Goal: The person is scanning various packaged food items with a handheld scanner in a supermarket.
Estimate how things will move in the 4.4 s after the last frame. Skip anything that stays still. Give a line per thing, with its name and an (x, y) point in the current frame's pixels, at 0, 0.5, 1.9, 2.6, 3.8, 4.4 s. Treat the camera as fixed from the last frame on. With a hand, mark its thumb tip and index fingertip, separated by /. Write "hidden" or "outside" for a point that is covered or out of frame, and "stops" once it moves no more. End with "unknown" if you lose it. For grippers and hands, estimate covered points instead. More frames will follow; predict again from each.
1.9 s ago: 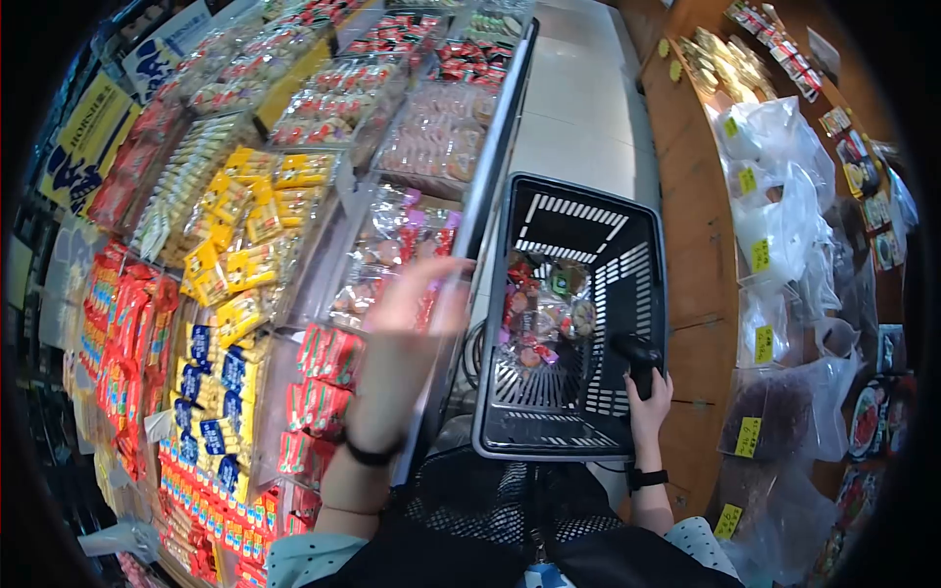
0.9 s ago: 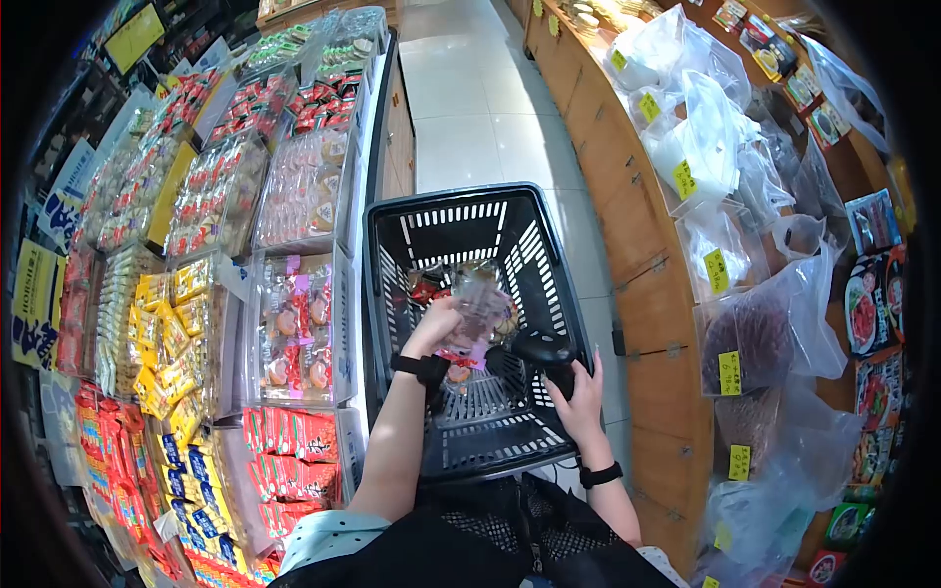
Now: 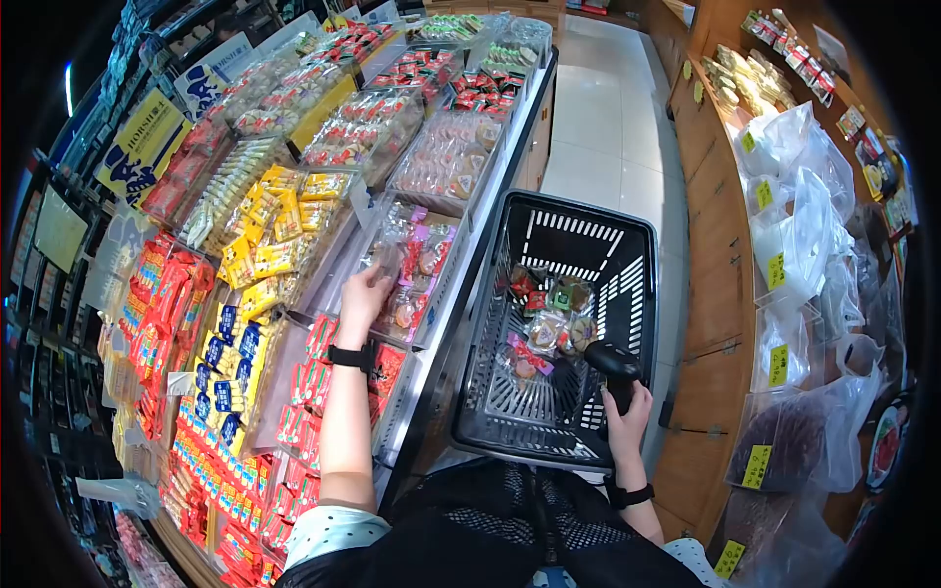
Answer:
clear pastry packet with pink and red trim: (385, 265) (385, 264) (392, 244) stops
clear pastry packet with pink and red trim: (525, 360) (525, 360) (527, 349) (518, 344) (574, 325) (486, 260)
left hand: (385, 278)/(383, 258) (368, 267)/(382, 261) (537, 376)/(534, 332) (531, 358)/(532, 345) (565, 336)/(563, 317) (482, 272)/(473, 240)

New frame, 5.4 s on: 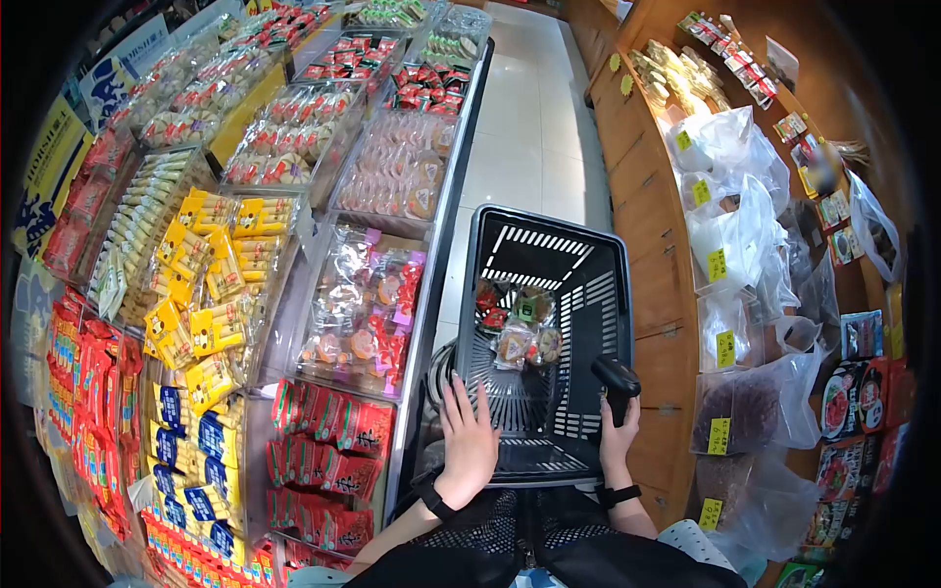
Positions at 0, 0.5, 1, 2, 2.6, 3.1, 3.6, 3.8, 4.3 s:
black handheld barcode scanner: (616, 381) (611, 368) (603, 283) (682, 295) (700, 209) (657, 150) (583, 92) (573, 75) (531, 71)
black wheeled shopping basket: (544, 343) (542, 332) (550, 257) (540, 272) (523, 254) (510, 284) (548, 280) (547, 274) (538, 292)
pale pink wrapped pancake packet: (513, 347) (513, 347) (513, 347) (513, 347) (513, 347) (513, 347) (513, 347) (513, 347) (523, 304)
left hand: (497, 428)/(475, 384) (473, 406)/(472, 376) (472, 298)/(484, 276) (494, 314)/(486, 285) (565, 250)/(551, 255) (543, 248)/(528, 256) (546, 241)/(536, 251) (548, 236)/(537, 252) (531, 261)/(534, 285)
right hand: (604, 400)/(623, 388) (599, 387)/(623, 377) (597, 300)/(619, 292) (687, 314)/(681, 300) (698, 216)/(694, 214) (654, 153)/(648, 155) (591, 99)/(584, 100) (581, 82)/(574, 86) (542, 79)/(531, 83)

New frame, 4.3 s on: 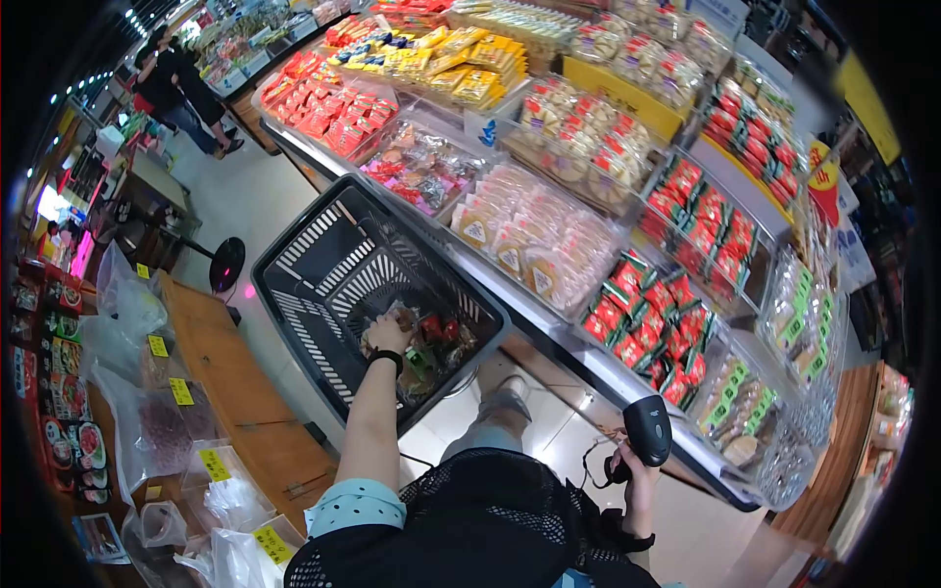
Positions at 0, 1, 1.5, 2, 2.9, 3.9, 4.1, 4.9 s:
black handheld barcode scanner: (645, 432) (587, 311) (533, 321) (575, 313) (587, 313) (539, 321) (535, 313) (627, 327)
pale pink wrapped pancake packet: (394, 320) (397, 269) (471, 264) (492, 224) (512, 260) stops
round cake in clear wrapper: hidden hidden hidden hidden (366, 325) (453, 283) (478, 272) (534, 110)
left hand: (413, 328)/(392, 317) (384, 276)/(391, 274) (472, 278)/(479, 267) (467, 235)/(471, 209) (385, 311)/(365, 311) (402, 263)/(428, 243) (436, 246)/(466, 227) (551, 109)/(537, 103)
right hand: (624, 443)/(625, 428) (560, 332)/(567, 316) (515, 353)/(521, 306) (550, 333)/(555, 325) (567, 329)/(567, 324) (516, 343)/(520, 322) (518, 337)/(522, 321) (603, 337)/(604, 335)

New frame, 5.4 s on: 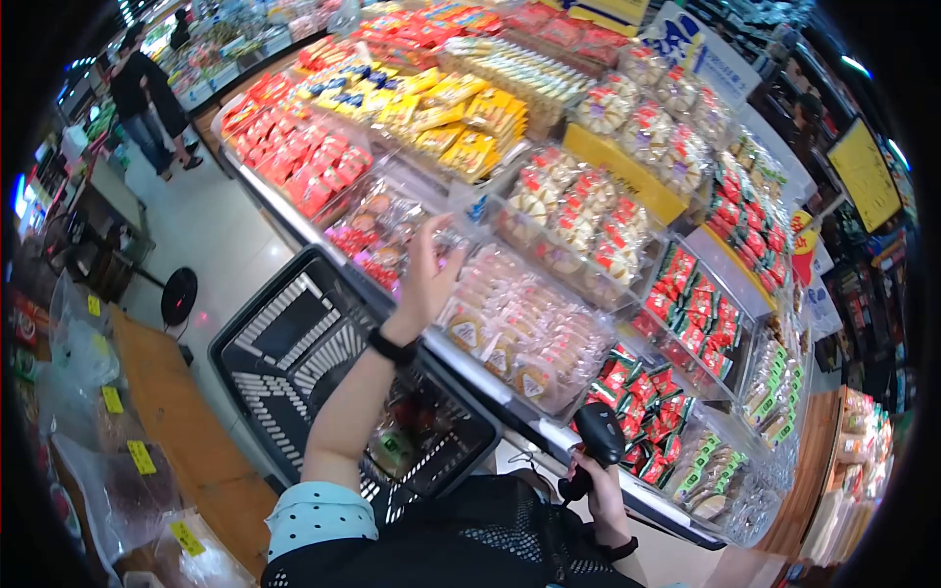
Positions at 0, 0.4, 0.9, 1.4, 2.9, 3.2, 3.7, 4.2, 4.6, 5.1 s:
black handheld barcode scanner: (597, 437) (571, 434) (586, 437) (597, 432) (654, 432) (647, 436) (621, 434) (598, 425) (576, 442) (600, 451)
pale pink wrapped pancake packet: (375, 412) (374, 413) (375, 406) (363, 408) (530, 386) (530, 379) (537, 387) stops
round cake in clear wrapper: (350, 426) (350, 426) (350, 426) (350, 426) (350, 426) (350, 426) (350, 415) (345, 407) (390, 409) (498, 428)
left hand: (459, 246)/(447, 218) (377, 396)/(358, 392) (382, 406)/(375, 406) (352, 405)/(353, 413) (552, 400)/(525, 368) (554, 402)/(530, 367) (373, 403)/(339, 401) (347, 404)/(344, 405) (379, 457)/(382, 410) (474, 452)/(522, 423)
right hand: (577, 452)/(577, 447) (552, 454)/(552, 446) (566, 455)/(565, 449) (579, 455)/(577, 446) (640, 458)/(632, 452) (634, 459)/(627, 454) (604, 459)/(600, 451) (581, 449)/(578, 440) (563, 475)/(557, 459) (592, 481)/(585, 465)

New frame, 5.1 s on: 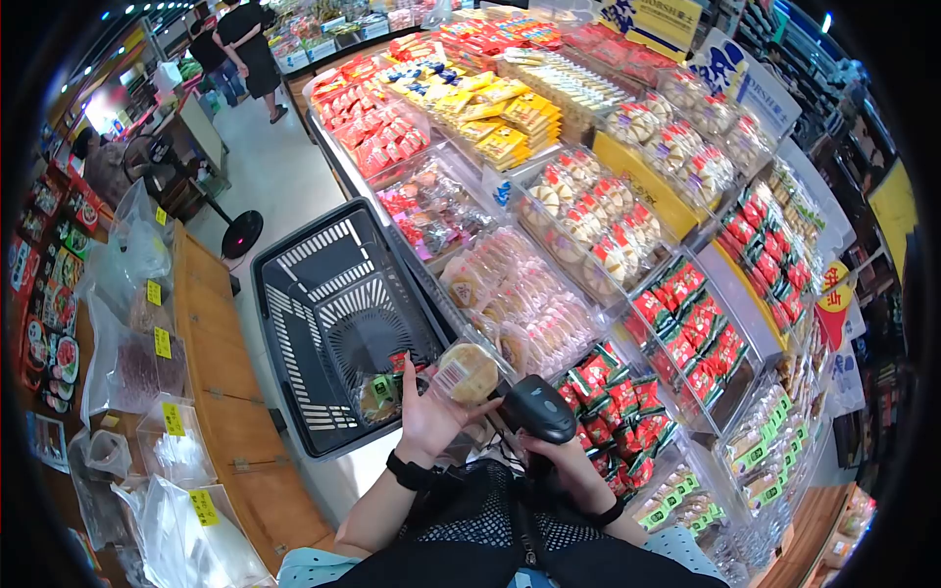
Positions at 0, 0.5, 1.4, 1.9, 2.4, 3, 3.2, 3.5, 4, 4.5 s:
black handheld barcode scanner: (540, 410) (607, 410) (637, 409) (634, 420) (545, 407) (522, 413) (522, 416) (532, 417) (566, 425) (587, 486)
round cake in clear wrapper: (465, 375) (491, 278) (541, 180) (542, 190) (544, 197) (544, 197) (544, 197) (544, 197) (544, 197) hidden
clear cracker packet with green label: (382, 391) (382, 391) (382, 391) (382, 391) (382, 391) (382, 391) (382, 394) (370, 384) (383, 354) (552, 427)
left hand: (417, 357)/(467, 348) (492, 276)/(488, 245) (557, 178)/(543, 169) (555, 187)/(519, 158) (351, 331)/(338, 330) (376, 366)/(355, 363) (403, 393)/(370, 367) (388, 387)/(370, 365) (364, 354)/(371, 346) (521, 435)/(535, 417)
right hand: (522, 436)/(522, 421) (587, 434)/(583, 423) (614, 425)/(612, 422) (606, 432)/(605, 424) (522, 427)/(525, 419) (497, 432)/(503, 425) (497, 435)/(503, 427) (509, 436)/(512, 429) (544, 442)/(547, 434) (576, 505)/(589, 470)

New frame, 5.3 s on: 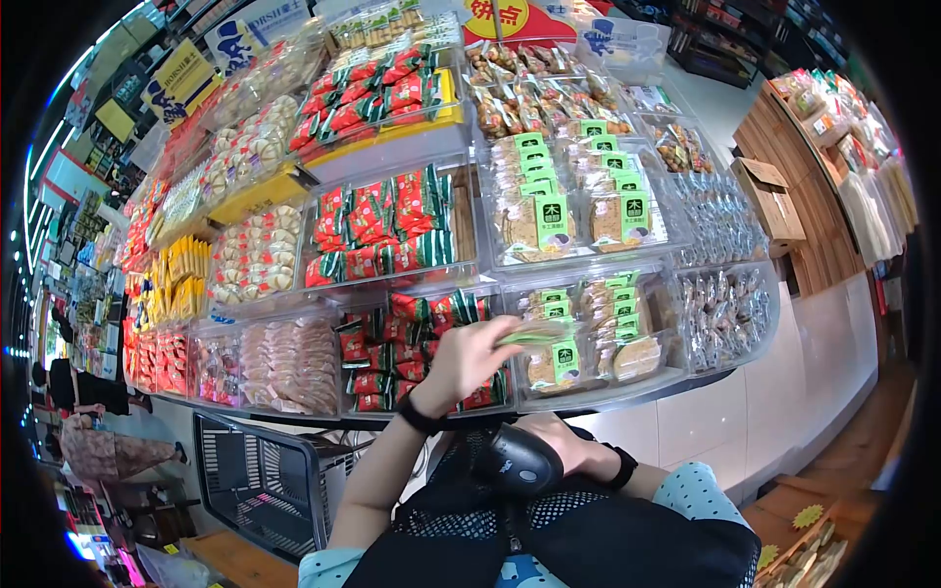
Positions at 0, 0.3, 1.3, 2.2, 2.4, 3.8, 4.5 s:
black handheld barcode scanner: (518, 460) (528, 446) (503, 427) (422, 395) (425, 395) (595, 462) (658, 433)
clear cracker packet with green label: (532, 334) (558, 363) (572, 382) stops
clear cracker packet with green label: (327, 501) (327, 501) (327, 501) (327, 501) (327, 500) (540, 542) (581, 428)
left hand: (516, 350)/(518, 322) (556, 367)/(564, 343) (322, 496)/(319, 500) (342, 498)/(332, 504) (341, 501)/(337, 505) (495, 511)/(501, 523) (549, 414)/(544, 383)
right hand: (515, 471)/(506, 434) (527, 465)/(516, 421) (482, 433)/(477, 395) (432, 436)/(431, 420) (441, 439)/(437, 423) (601, 487)/(578, 444) (638, 454)/(632, 426)

